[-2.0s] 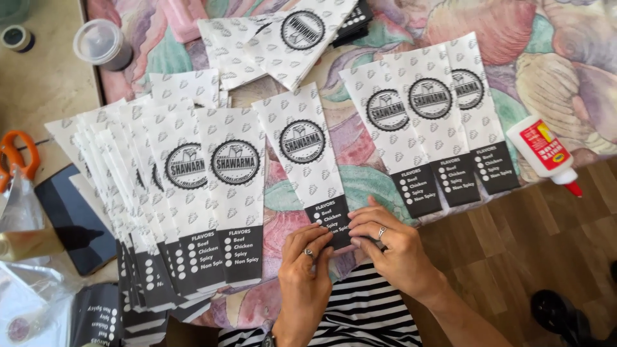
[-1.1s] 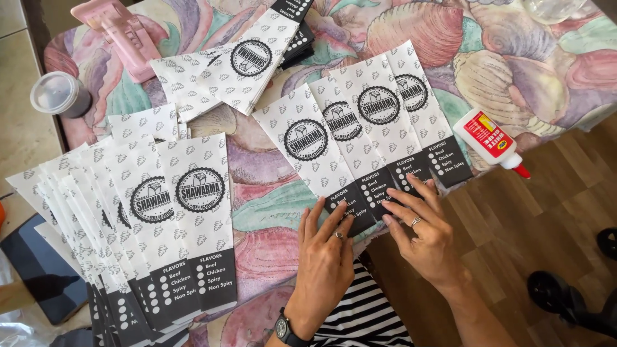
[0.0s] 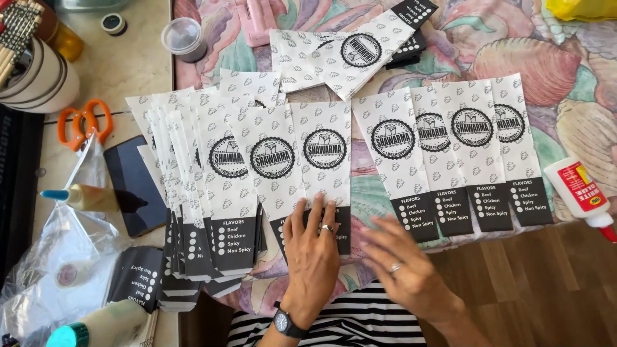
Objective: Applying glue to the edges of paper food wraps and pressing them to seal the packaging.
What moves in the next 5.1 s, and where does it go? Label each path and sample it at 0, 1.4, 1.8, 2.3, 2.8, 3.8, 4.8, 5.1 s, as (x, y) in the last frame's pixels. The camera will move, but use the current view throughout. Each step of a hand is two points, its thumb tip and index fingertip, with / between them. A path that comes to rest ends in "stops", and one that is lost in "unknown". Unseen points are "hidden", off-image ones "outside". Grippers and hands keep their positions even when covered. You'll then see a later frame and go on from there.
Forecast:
shawarma paper wrapper: (325, 167) (333, 167) (356, 162) (365, 164) stops
shawarma paper wrapper: (277, 173) (290, 170) (291, 172) (291, 172) (303, 172) (304, 171) (318, 171) (330, 168)
left hand: (322, 232)/(329, 201) (331, 250)/(343, 231) (368, 248)/(382, 228) (373, 253)/(390, 234) (328, 256)/(323, 235) (321, 267)/(320, 256) (316, 257)/(330, 237) (334, 252)/(345, 234)
right hand: (363, 261)/(359, 245) (382, 244)/(372, 241) (417, 241)/(421, 224) (419, 240)/(424, 225) (356, 260)/(356, 246) (334, 265)/(330, 255) (395, 244)/(388, 231) (382, 248)/(381, 232)

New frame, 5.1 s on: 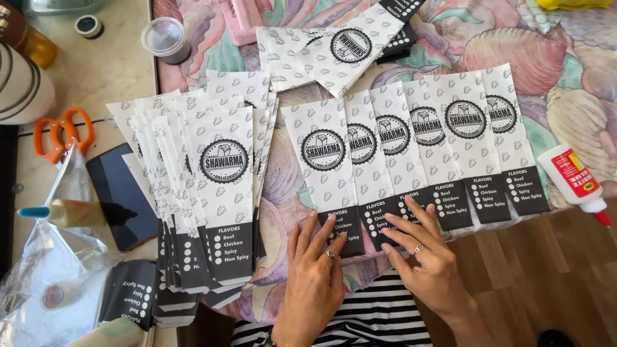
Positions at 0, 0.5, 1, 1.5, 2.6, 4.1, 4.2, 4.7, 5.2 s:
shawarma paper wrapper: (225, 179) (225, 179) (224, 178) (293, 172) stops
shawarma paper wrapper: hidden hidden hidden (225, 171) (225, 171) (192, 164) (193, 165) (266, 174) (248, 177)
left hand: (336, 254)/(346, 235) (341, 255)/(353, 236) (265, 227)/(258, 205) (312, 222)/(311, 193) (311, 273)/(303, 262) (226, 196)/(211, 181) (229, 198)/(220, 191) (285, 213)/(281, 200) (266, 235)/(259, 214)
right hand: (384, 246)/(383, 231) (383, 244)/(383, 228) (404, 240)/(406, 227) (374, 246)/(371, 233) (320, 269)/(316, 260) (323, 260)/(314, 252) stops

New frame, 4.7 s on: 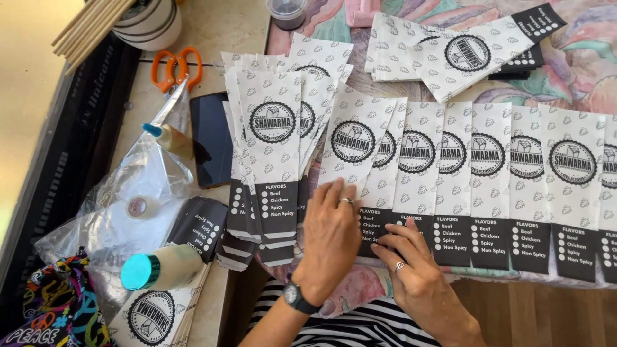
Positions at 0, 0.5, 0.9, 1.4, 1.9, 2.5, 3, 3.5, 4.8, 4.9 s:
shawarma paper wrapper: (348, 159) (332, 157) (333, 156) (333, 159) stops
left hand: (355, 202)/(352, 189) (333, 217)/(331, 195) (327, 257)/(330, 246) (322, 260)/(322, 250) (321, 251)/(321, 249) (316, 244)/(321, 242) (309, 261)/(322, 244) (598, 272)/(616, 267) (588, 289)/(599, 269) (588, 290)/(599, 269)
right hand: (388, 259)/(373, 246) (385, 261)/(373, 246) (375, 262)/(364, 251) (338, 261)/(335, 251) (339, 255)/(337, 250) (344, 247)/(339, 248) (397, 234)/(401, 226) outside outside outside

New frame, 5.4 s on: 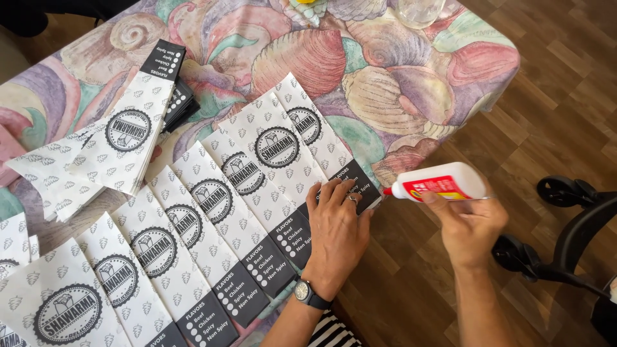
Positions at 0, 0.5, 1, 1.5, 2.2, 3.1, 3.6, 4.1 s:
white glue bottle with red tip: (437, 185) (407, 199) (407, 195) (441, 189) (374, 225) (395, 214) (406, 207) (374, 232)
left hand: (369, 210)/(358, 201) (350, 203)/(356, 199) (345, 202)/(356, 200) (331, 213)/(329, 211) (336, 248)/(330, 218) (322, 226)/(332, 223) (323, 222)/(333, 220) (303, 253)/(303, 249)
right hand: (424, 192)/(449, 170) (398, 210)/(415, 193) (399, 207)/(417, 188) (439, 195)/(451, 180) (370, 235)/(378, 218) (395, 219)/(409, 204) (407, 212)/(422, 193) (378, 236)/(388, 221)

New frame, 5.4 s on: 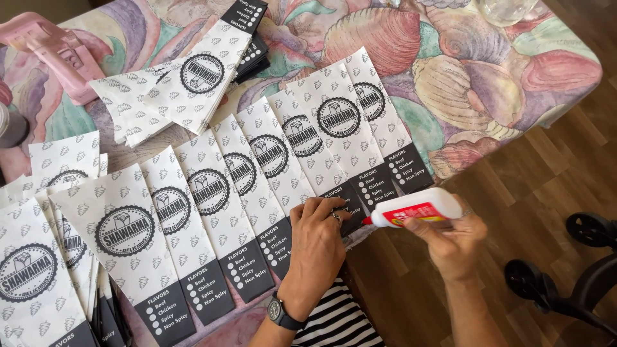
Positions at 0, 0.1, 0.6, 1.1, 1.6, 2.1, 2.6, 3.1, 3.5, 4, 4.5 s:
white glue bottle with red tip: (415, 209) (416, 210) (438, 208) (378, 225) (386, 223) (356, 234) (401, 221) (321, 254) (360, 237) (351, 237) (323, 251)
left hand: (323, 229)/(347, 219) (324, 228)/(347, 220) (327, 221)/(349, 211) (318, 253)/(317, 231) (322, 249)/(318, 236) (297, 249)/(317, 233) (287, 244)/(289, 239) (293, 282)/(282, 251) (286, 266)/(281, 253) (263, 265)/(280, 255) (252, 290)/(249, 272)
right hand: (408, 218)/(418, 207) (409, 219)/(422, 207) (432, 214)/(446, 203) (370, 236)/(382, 223) (379, 231)/(389, 218) (350, 247)/(360, 235) (397, 229)/(410, 215) (313, 267)/(323, 249) (354, 247)/(367, 233) (344, 248)/(355, 234) (318, 264)/(328, 248)

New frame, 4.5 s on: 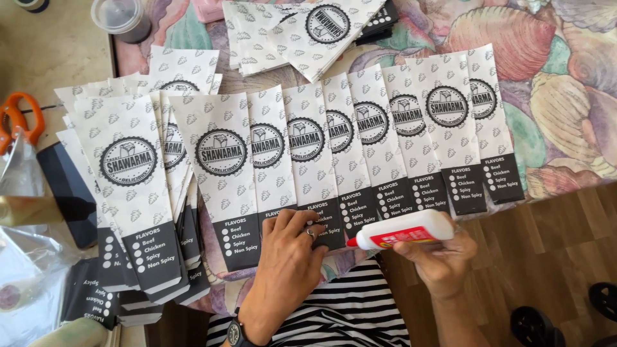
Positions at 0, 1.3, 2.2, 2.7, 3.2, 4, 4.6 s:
white glue bottle with red tip: (404, 231) (399, 236) (325, 246) (337, 245) (349, 244) (289, 252) (303, 245)
left hand: (323, 248)/(323, 230) (299, 241)/(318, 230) (280, 266)/(280, 243) (278, 252)/(278, 242) (253, 257)/(276, 243) (233, 277)/(230, 249) (232, 263)/(231, 251)
right hand: (396, 242)/(409, 230) (393, 244)/(404, 232) (316, 262)/(327, 241) (330, 257)/(341, 247) (343, 253)/(353, 241) (282, 266)/(294, 250) (296, 258)/(308, 244)

